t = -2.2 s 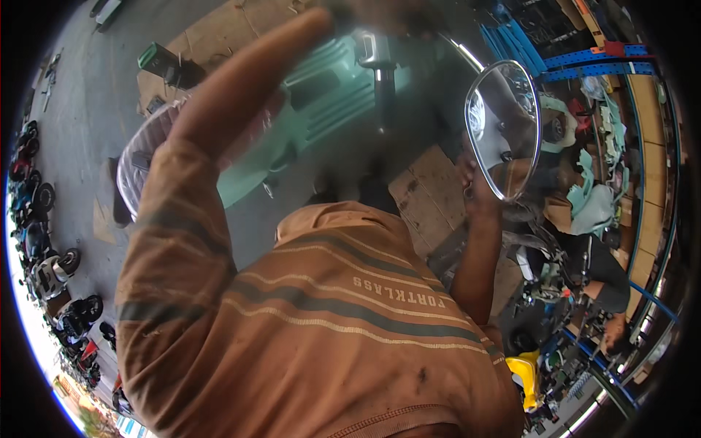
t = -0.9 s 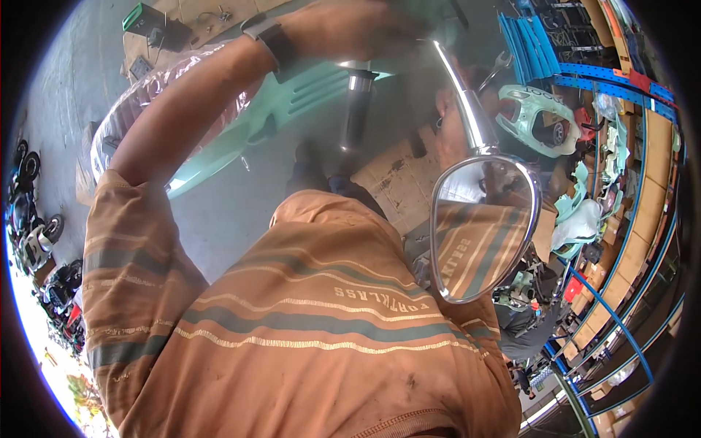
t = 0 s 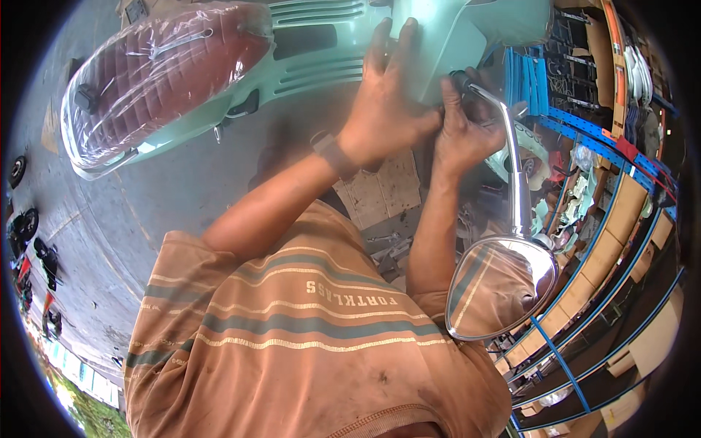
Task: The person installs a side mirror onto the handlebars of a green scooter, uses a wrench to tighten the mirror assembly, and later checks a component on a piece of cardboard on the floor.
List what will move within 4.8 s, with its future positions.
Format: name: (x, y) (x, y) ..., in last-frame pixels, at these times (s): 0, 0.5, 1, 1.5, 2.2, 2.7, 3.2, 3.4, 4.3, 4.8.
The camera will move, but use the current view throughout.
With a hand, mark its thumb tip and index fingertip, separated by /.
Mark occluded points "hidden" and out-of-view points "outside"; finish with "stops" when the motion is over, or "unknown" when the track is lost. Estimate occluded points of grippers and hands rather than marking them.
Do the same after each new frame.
small silver open-end wrench: (508, 116) (518, 125) hidden hidden (319, 226) (219, 208) (110, 186) (156, 201) (81, 164) (75, 112)
left hand: (432, 109)/(407, 23) (434, 109)/(417, 29) (442, 89)/(418, 30) (439, 60)/(399, 4) (131, 219)/(125, 209) (56, 231)/(53, 220) (78, 187)/(80, 187) (70, 161)/(74, 160) (50, 113)/(55, 113) (56, 80)/(60, 80)
right hand: (447, 82)/(478, 74) (451, 81)/(481, 79) (459, 86)/(475, 66) (471, 131)/(485, 124) (325, 227)/(330, 226) (128, 199)/(132, 182) (107, 194)/(115, 184) (149, 206)/(153, 208) (77, 166)/(83, 168) (73, 109)/(78, 115)

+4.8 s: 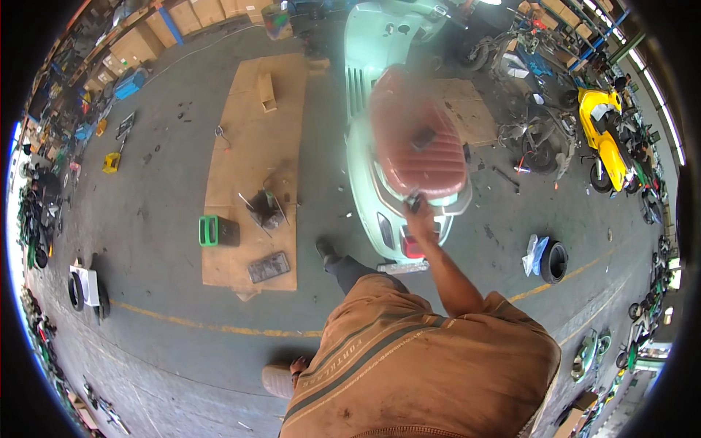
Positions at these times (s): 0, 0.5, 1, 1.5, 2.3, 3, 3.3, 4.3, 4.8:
small silver open-end wrench: (412, 201) (416, 135) (417, 85) hidden hidden (284, 88) (243, 145) hidden hidden
small black rectangular device: (423, 138) (430, 143) (413, 92) (407, 96) (410, 95) (272, 75) (246, 130) (262, 220) hidden
left hand: (293, 354)/(297, 350) (248, 254)/(249, 253) (246, 126)/(248, 129) (260, 109)/(262, 111) (229, 22)/(231, 22) (279, 54)/(282, 57) (265, 69)/(268, 71) (218, 91)/(221, 90) (223, 93)/(227, 92)
right hand: (409, 201)/(418, 197) (421, 142)/(444, 140) (408, 97)/(425, 95) (404, 103)/(415, 96) (411, 92)/(417, 106) (279, 81)/(282, 82) (250, 136)/(246, 138) (263, 205)/(266, 211) (262, 210)/(263, 215)

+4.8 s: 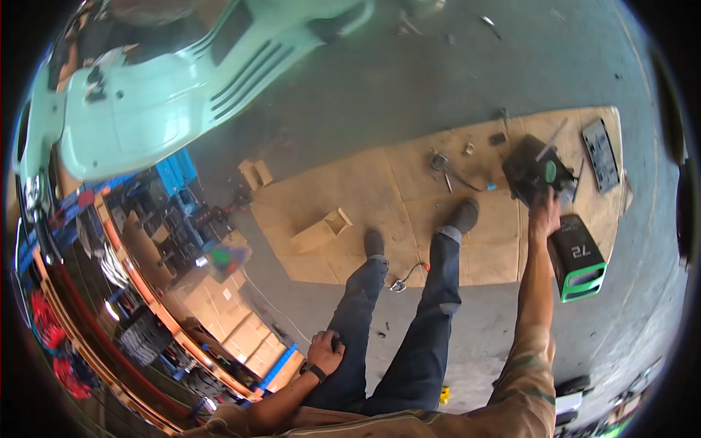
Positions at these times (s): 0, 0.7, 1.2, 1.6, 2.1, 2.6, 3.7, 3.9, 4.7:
left hand: (341, 345)/(337, 336) (303, 309)/(302, 302) (294, 288)/(300, 292) (290, 313)/(291, 300) (380, 386)/(378, 381) (395, 407)/(392, 398) (519, 417)/(517, 410) (523, 408)/(522, 403) (617, 357)/(615, 351)
right hand: (545, 198)/(552, 195) (265, 70)/(276, 55) (449, 275)/(458, 278) (477, 355)/(477, 353) (546, 388)/(549, 382) (542, 402)/(547, 392) (620, 392)/(624, 387) (608, 397)/(611, 390) unknown

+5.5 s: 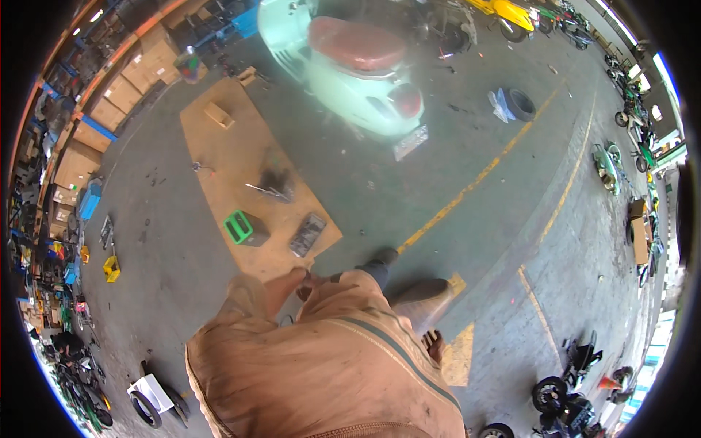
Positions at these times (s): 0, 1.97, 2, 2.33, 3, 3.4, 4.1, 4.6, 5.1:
left hand: (318, 280)/(313, 283) (479, 124)/(473, 126) (480, 119)/(473, 121) (480, 110)/(477, 114) (392, 59)/(388, 59) (347, 40)/(337, 41) (336, 41)/(332, 49) outside outside
right hand: (439, 334)/(436, 331) (530, 111)/(528, 115) (530, 109)/(528, 112) (503, 93)/(501, 96) (459, 66)/(459, 68) (378, 21)/(378, 24) (417, 40)/(417, 41) (372, 16)/(374, 18) (328, 5)/(331, 8)

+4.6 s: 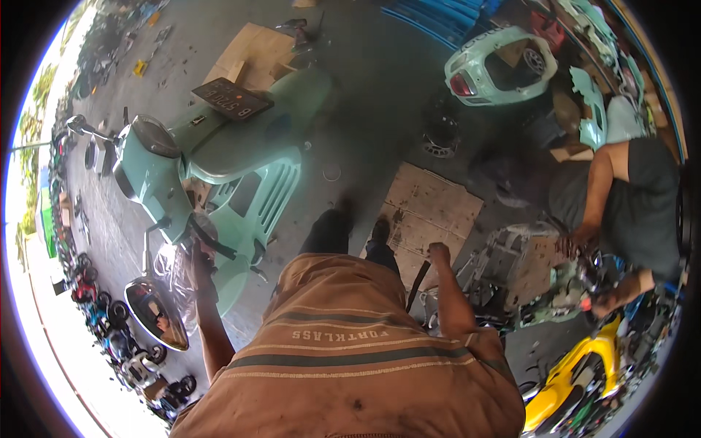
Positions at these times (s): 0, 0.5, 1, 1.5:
left hand: (194, 242)/(200, 248) (193, 254)/(207, 263) (294, 250)/(297, 262) (337, 108)/(344, 114)
right hand: (425, 245)/(424, 248) (430, 146)/(430, 151) (404, 36)/(405, 38) outside

